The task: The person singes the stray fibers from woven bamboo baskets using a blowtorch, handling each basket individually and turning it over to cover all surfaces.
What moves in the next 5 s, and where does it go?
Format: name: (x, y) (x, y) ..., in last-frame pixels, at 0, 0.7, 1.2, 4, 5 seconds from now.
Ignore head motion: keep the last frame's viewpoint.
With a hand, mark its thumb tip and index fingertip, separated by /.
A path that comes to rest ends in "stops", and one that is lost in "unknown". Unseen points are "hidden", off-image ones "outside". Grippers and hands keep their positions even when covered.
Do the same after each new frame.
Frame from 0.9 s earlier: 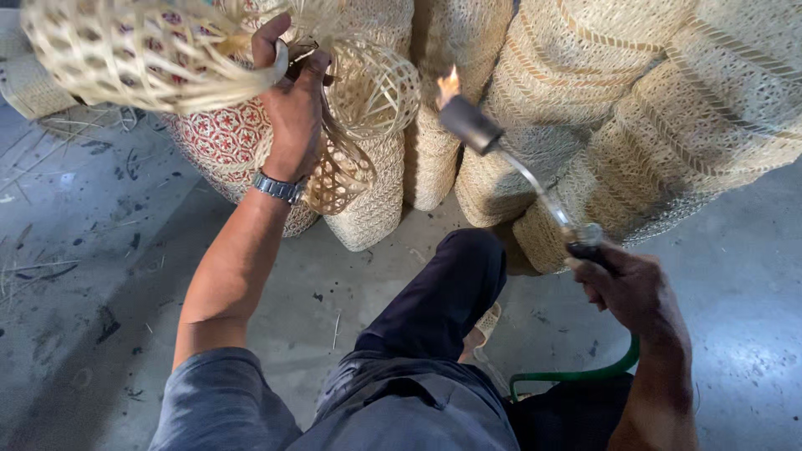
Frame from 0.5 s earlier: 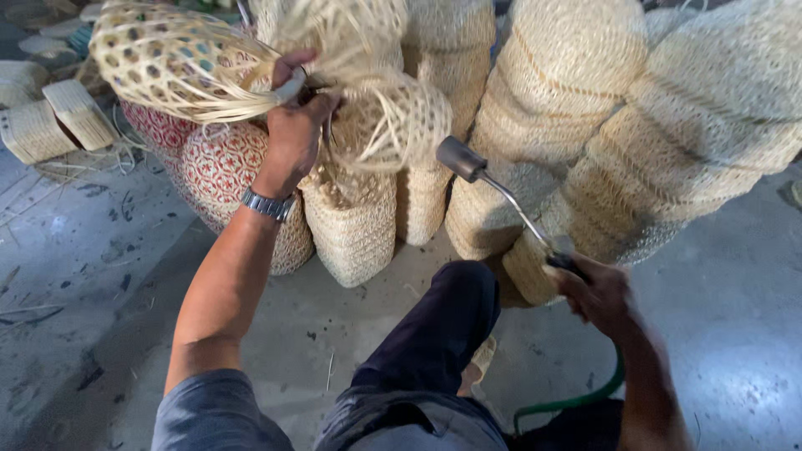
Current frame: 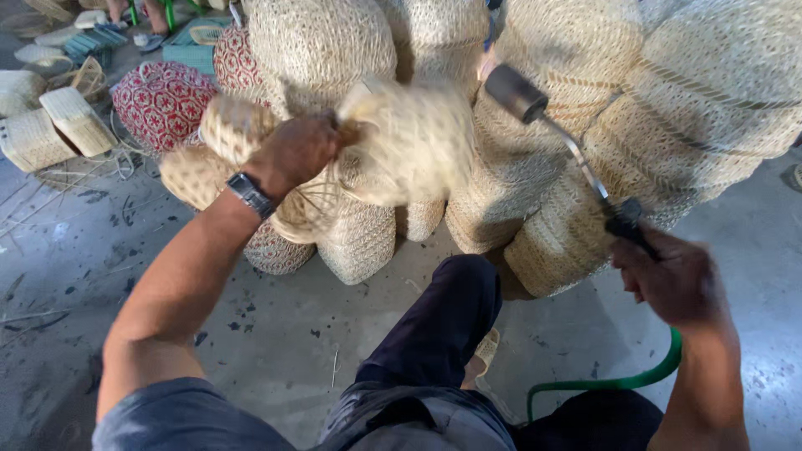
bunch of small woven bamboo baskets: (332, 150) (351, 187) (352, 192) (223, 305) hidden
blowtorch with green hose: (576, 150) (462, 152) (567, 126) hidden (704, 397)
left hand: (344, 136)/(348, 135) (365, 181)/(374, 171) (343, 200)/(358, 191) (235, 293)/(196, 276) (685, 441)/(679, 415)
right hand: (619, 244)/(612, 242) (540, 215)/(535, 214) (602, 219)/(600, 210) (660, 340)/(673, 347) (621, 408)/(617, 416)

